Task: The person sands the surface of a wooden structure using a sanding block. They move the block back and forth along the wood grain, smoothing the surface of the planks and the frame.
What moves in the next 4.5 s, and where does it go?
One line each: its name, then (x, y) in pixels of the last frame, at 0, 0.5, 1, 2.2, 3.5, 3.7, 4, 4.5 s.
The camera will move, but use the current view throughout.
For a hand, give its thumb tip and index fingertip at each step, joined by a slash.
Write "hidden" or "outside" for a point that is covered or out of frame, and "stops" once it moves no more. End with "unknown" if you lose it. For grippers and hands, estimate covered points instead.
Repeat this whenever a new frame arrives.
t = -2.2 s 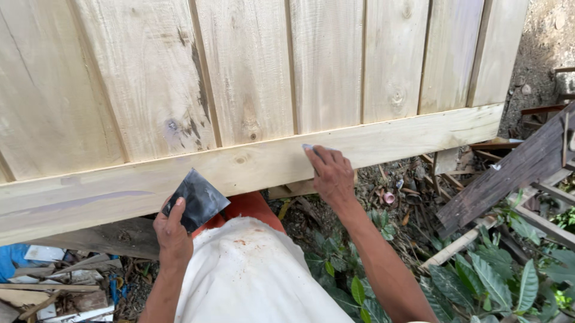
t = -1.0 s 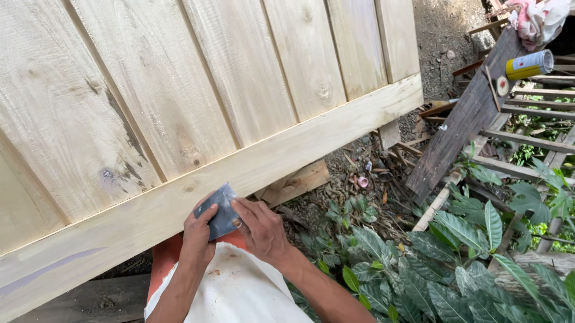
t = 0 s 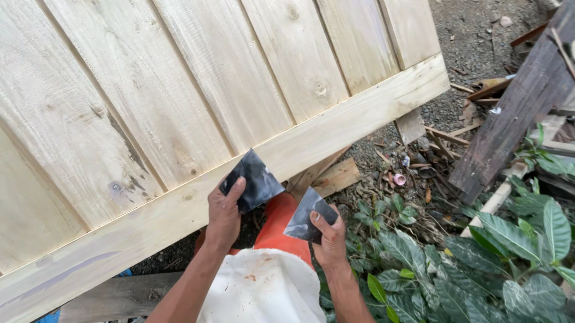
square metal putty scraper: (251, 181) (313, 160) (278, 201) (314, 157) (312, 165) (306, 169) (307, 173) (310, 173)
square metal putty scraper: (310, 216) (339, 171) (330, 124) (339, 147) (376, 74) (381, 74) (380, 77) (378, 82)
left hand: (242, 179)/(249, 173) (314, 158)/(309, 150) (260, 197)/(270, 201) (307, 153)/(305, 147) (307, 161)/(304, 159) (302, 165)/(298, 162) stops
right hand: (314, 216)/(317, 213) (341, 163)/(338, 159) (336, 134)/(323, 123) (341, 148)/(332, 136) (388, 86)/(376, 75) (382, 88)/(371, 77) (383, 91)/(373, 79) (387, 97)/(372, 84)

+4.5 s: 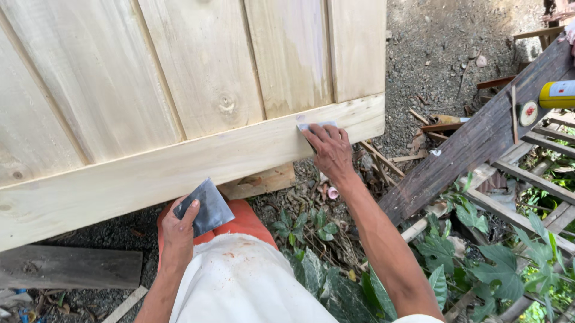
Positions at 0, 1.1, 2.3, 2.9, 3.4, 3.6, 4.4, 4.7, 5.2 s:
square metal putty scraper: (204, 207) (220, 200) (80, 247) (52, 297) (73, 291) (72, 290) (66, 297) (63, 286) (53, 269)
square metal putty scraper: (316, 128) (255, 201) (97, 216) (20, 146) (30, 152) (27, 152) (20, 153) (25, 157) (14, 159)
left hand: (196, 202)/(198, 194) (215, 195)/(210, 178) (64, 250)/(80, 235) (36, 303)/(60, 295) (59, 299)/(78, 290) (58, 299)/(76, 289) (52, 307)/(65, 295) (49, 294)/(63, 285) (37, 278)/(57, 266)
right hand: (321, 147)/(308, 129) (260, 207)/(255, 195) (94, 219)/(88, 204) (59, 150)/(23, 167) (65, 159)/(38, 172) (72, 161)/(42, 174) (55, 157)/(28, 173) (62, 161)/(31, 177) (50, 164)/(15, 177)

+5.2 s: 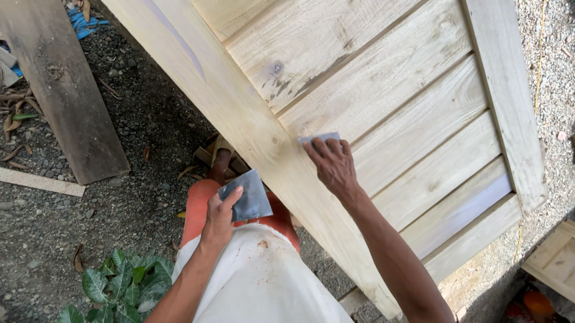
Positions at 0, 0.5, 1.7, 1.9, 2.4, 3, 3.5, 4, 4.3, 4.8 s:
square metal putty scraper: (245, 196) (229, 198) (268, 197) (272, 215) (207, 180) (162, 154) (129, 145) (125, 148) (125, 149) (127, 162)
square metal putty scraper: (319, 140) (324, 139) (325, 235) (297, 247) (227, 214) (283, 165) (313, 128) (321, 129) (321, 131) (322, 115)
left hand: (238, 191)/(244, 195) (221, 192)/(227, 191) (259, 198)/(264, 193) (262, 217)/(270, 211) (200, 183)/(214, 171) (160, 141)/(166, 150) (125, 129)/(130, 144) (116, 132)/(131, 137) (115, 134)/(129, 140) (118, 147)/(124, 160)
right hand: (322, 160)/(306, 145) (323, 165)/(310, 144) (331, 235)/(328, 221) (303, 248)/(305, 233) (234, 213)/(243, 203) (280, 166)/(289, 158) (311, 128)/(323, 118) (323, 128)/(338, 122) (320, 130)/(334, 127) (317, 116)/(325, 111)

